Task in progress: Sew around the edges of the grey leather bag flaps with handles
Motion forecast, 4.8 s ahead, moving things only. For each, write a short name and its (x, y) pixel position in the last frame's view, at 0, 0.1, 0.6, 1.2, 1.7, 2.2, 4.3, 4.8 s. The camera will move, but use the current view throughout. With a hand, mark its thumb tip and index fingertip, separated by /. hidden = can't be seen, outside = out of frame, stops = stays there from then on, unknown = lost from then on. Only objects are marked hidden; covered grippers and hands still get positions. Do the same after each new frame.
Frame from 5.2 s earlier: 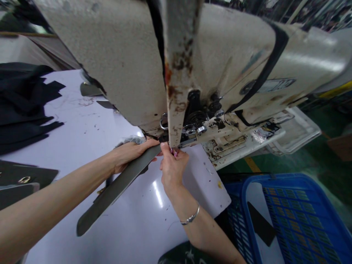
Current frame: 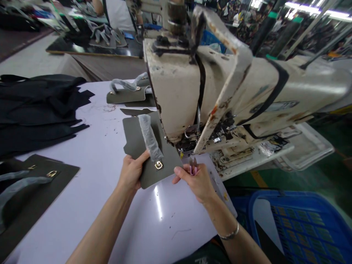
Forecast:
pink thread snips: (194, 168) (193, 165) (192, 159) (191, 160) (190, 160) (187, 161) (194, 157) (177, 170)
grey leather flap with handle: (150, 149) (152, 146) (153, 140) (153, 139) (153, 138) (152, 138) (143, 174) (132, 179)
left hand: (155, 150)/(152, 146) (157, 147)/(154, 144) (159, 138)/(155, 133) (159, 136)/(154, 131) (157, 135)/(153, 132) (155, 136)/(150, 132) unknown
right hand: (175, 168)/(174, 181) (176, 163)/(173, 177) (178, 152)/(174, 165) (178, 151)/(171, 164) (176, 149)/(171, 161) (173, 149)/(174, 162) (181, 152)/(189, 165) (164, 161)/(157, 172)

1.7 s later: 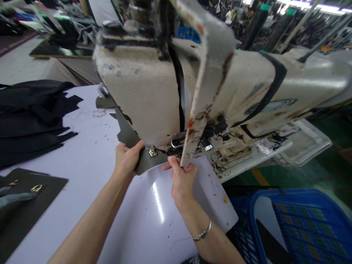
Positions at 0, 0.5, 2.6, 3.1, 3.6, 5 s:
pink thread snips: (186, 166) (182, 166) (190, 162) (169, 180) (152, 163) (190, 171)
grey leather flap with handle: hidden hidden hidden (140, 149) (133, 141) (130, 121)
grey leather flap with handle: (141, 147) (141, 146) (128, 190) (112, 200) (112, 200) (146, 188)
right hand: (170, 154)/(166, 168) (167, 155)/(169, 168) (176, 158)/(185, 171) (154, 172)/(148, 184) (154, 150)/(142, 156) (176, 168)/(181, 175)

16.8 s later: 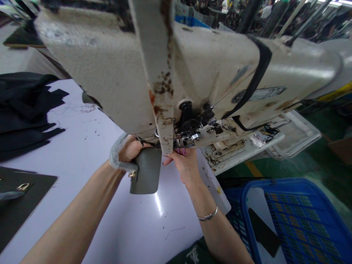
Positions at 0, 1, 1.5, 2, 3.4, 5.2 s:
pink thread snips: (182, 152) (180, 157) (181, 157) (181, 156) (190, 151) (186, 155)
grey leather flap with handle: (147, 165) (157, 167) (156, 166) (157, 164) (157, 160) (155, 155)
left hand: (151, 142)/(151, 133) (161, 148)/(161, 148) unknown
right hand: (166, 150)/(165, 154) (161, 157)/(167, 161) (163, 157)/(169, 165) (164, 156)/(169, 159) (179, 153)/(193, 162) (168, 155)/(178, 162)

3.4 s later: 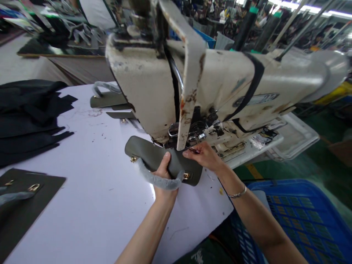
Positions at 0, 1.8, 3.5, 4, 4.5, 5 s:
pink thread snips: (194, 151) (190, 156) (177, 160) (178, 160) (181, 162) (186, 157)
grey leather flap with handle: (163, 161) (161, 155) (149, 148) (143, 144) (120, 155) (123, 181)
left hand: (170, 152)/(161, 150) (161, 138)/(154, 138) unknown
right hand: (184, 153)/(197, 162) (173, 155)/(183, 162) (165, 152)/(171, 167) (166, 151)/(171, 165) (170, 156)/(176, 170) (173, 154)/(178, 164)

